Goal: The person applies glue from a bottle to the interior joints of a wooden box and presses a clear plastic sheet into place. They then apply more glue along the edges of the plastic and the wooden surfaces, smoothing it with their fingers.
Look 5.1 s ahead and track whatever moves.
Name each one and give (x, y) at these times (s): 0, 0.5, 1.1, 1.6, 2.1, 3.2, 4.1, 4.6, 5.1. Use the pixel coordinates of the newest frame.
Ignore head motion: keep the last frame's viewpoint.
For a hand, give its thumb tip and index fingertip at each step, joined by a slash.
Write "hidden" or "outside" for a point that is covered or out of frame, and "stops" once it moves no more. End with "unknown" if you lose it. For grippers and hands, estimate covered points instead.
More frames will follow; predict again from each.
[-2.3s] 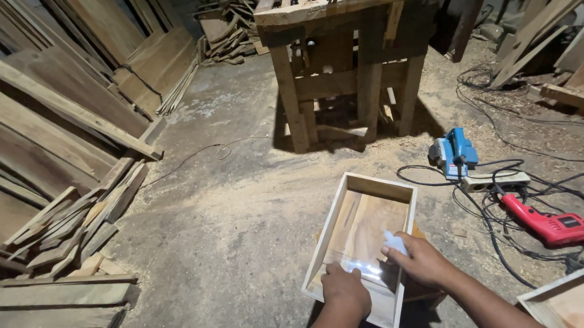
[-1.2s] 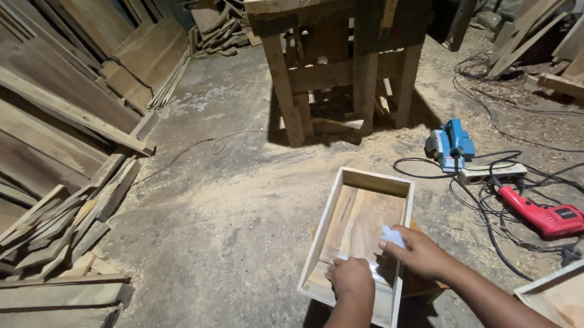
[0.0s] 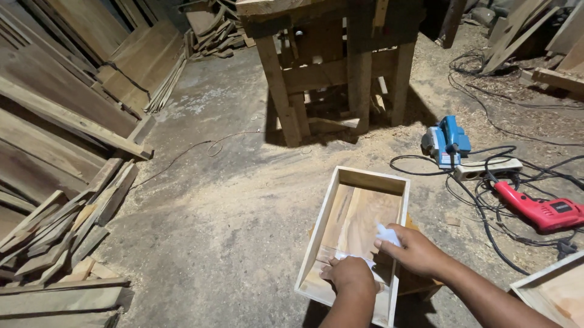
small white glue bottle: (388, 236) (387, 228) (372, 226) (368, 236) (370, 246) stops
left hand: (380, 293)/(349, 265) (374, 281)/(354, 271) (364, 276)/(348, 269) (357, 279)/(349, 274) (356, 283)/(349, 277) (364, 279)/(338, 261) (352, 273)/(346, 254) (357, 278)/(344, 246) (358, 277)/(345, 246)
right hand: (378, 243)/(383, 244) (378, 236)/(382, 234) (371, 236)/(368, 223) (377, 248)/(369, 237) (379, 252)/(375, 240) (379, 253)/(370, 243) stops

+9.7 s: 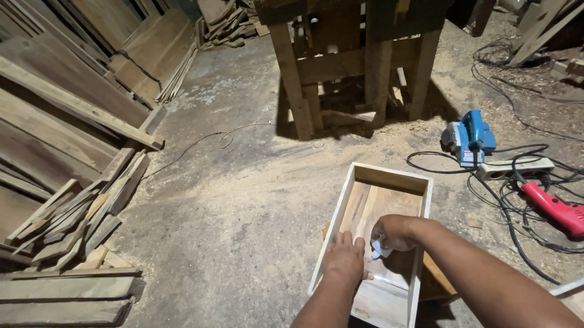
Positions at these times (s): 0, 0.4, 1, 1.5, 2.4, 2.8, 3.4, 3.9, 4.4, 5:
small white glue bottle: (380, 249) (383, 249) (380, 247) (378, 246) (393, 226) (397, 221) (398, 220) (397, 213) (404, 211) (405, 212)
left hand: (373, 278)/(357, 244) (372, 279)/(357, 243) (372, 278)/(357, 245) (373, 278)/(357, 244) (368, 273)/(362, 255) (366, 267)/(367, 263) (369, 281)/(366, 262) (370, 289)/(366, 267) (373, 290)/(367, 278) (387, 290)/(369, 275)
right hand: (387, 249)/(374, 243) (390, 249)/(378, 244) (389, 249)/(376, 241) (387, 249)/(373, 241) (398, 230)/(387, 224) (403, 225)/(391, 219) (406, 224)/(394, 216) (405, 218)/(396, 212) (409, 213)/(400, 206) (412, 214)/(405, 207)

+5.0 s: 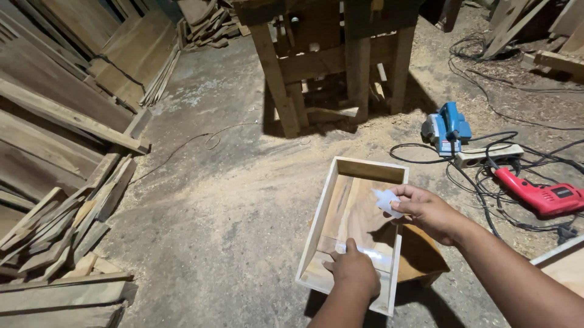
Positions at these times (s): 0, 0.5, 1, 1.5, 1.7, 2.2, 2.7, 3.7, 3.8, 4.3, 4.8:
small white glue bottle: (388, 202) (388, 203) (389, 203) (380, 212) (378, 216) (377, 216) (377, 215) (373, 216) (373, 216) (370, 215) (358, 218)
left hand: (373, 278)/(357, 265) (379, 279)/(352, 249) (378, 279)/(352, 247) (381, 281)/(353, 247) (382, 280)/(351, 245) (383, 280)/(347, 244) (380, 280)/(345, 245) (379, 283)/(358, 249) (378, 284)/(358, 250) (379, 282)/(347, 246) (375, 281)/(347, 246)
right hand: (394, 204)/(387, 198) (394, 204)/(386, 199) (395, 205)/(387, 198) (386, 213)/(379, 207) (383, 217)/(376, 211) (383, 217)/(376, 211) (382, 217)/(375, 210) (377, 216)/(372, 212) (377, 217)/(371, 212) (375, 216)/(370, 211) (363, 221)/(357, 216)

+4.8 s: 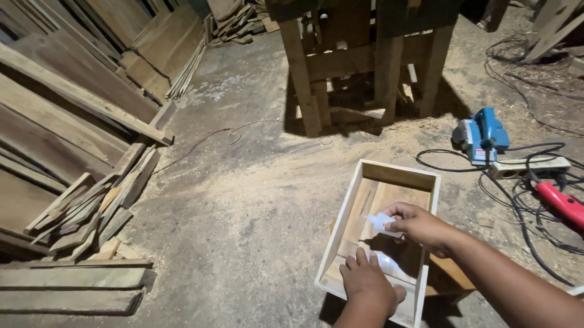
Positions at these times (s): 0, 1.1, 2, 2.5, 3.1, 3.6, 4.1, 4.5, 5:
left hand: (398, 291)/(369, 251) (355, 253)/(350, 246) (352, 243)/(356, 241) (358, 243)/(358, 237) (355, 243)/(358, 238) (356, 241)/(358, 236) (355, 238)/(354, 235) (353, 249)/(352, 236) (354, 251)/(353, 240)
right hand: (388, 227)/(382, 221) (376, 222)/(373, 217) (379, 220)/(376, 215) (378, 220)/(377, 216) (378, 222)/(377, 218) stops

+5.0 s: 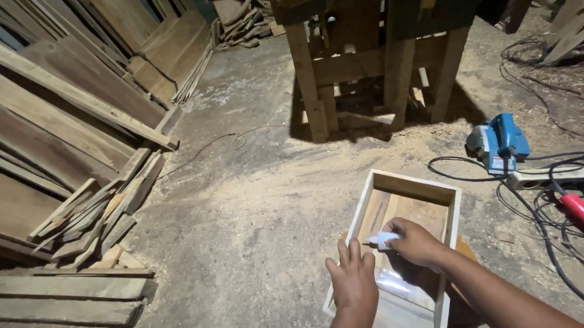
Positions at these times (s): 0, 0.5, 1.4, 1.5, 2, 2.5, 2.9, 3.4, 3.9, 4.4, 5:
small white glue bottle: (384, 240) (375, 244) (365, 248) (364, 249) (362, 248) (366, 248) (372, 245) (384, 228) (400, 223) (404, 229) (416, 232)
clear plastic sheet: (391, 283) (390, 291) (393, 299) (393, 300) (393, 299) (391, 297) (392, 296) (397, 283) (398, 281) (397, 281) (390, 278)
left hand: (366, 271)/(364, 259) (366, 278)/(361, 262) (371, 279)/(363, 261) (372, 280)/(364, 260) (370, 277)/(363, 261) (364, 268)/(355, 266) (360, 267)/(353, 264) (360, 274)/(352, 268) (365, 279)/(353, 266) (368, 281)/(352, 271) (371, 280)/(352, 264)
right hand: (388, 243)/(385, 237) (380, 248)/(375, 239) (372, 250)/(367, 241) (372, 250)/(366, 243) (371, 252)/(363, 244) (371, 253)/(368, 242) (378, 247)/(375, 239) (389, 229)/(383, 225) (407, 222)/(399, 216) (411, 230)/(400, 222) (424, 231)/(412, 223)

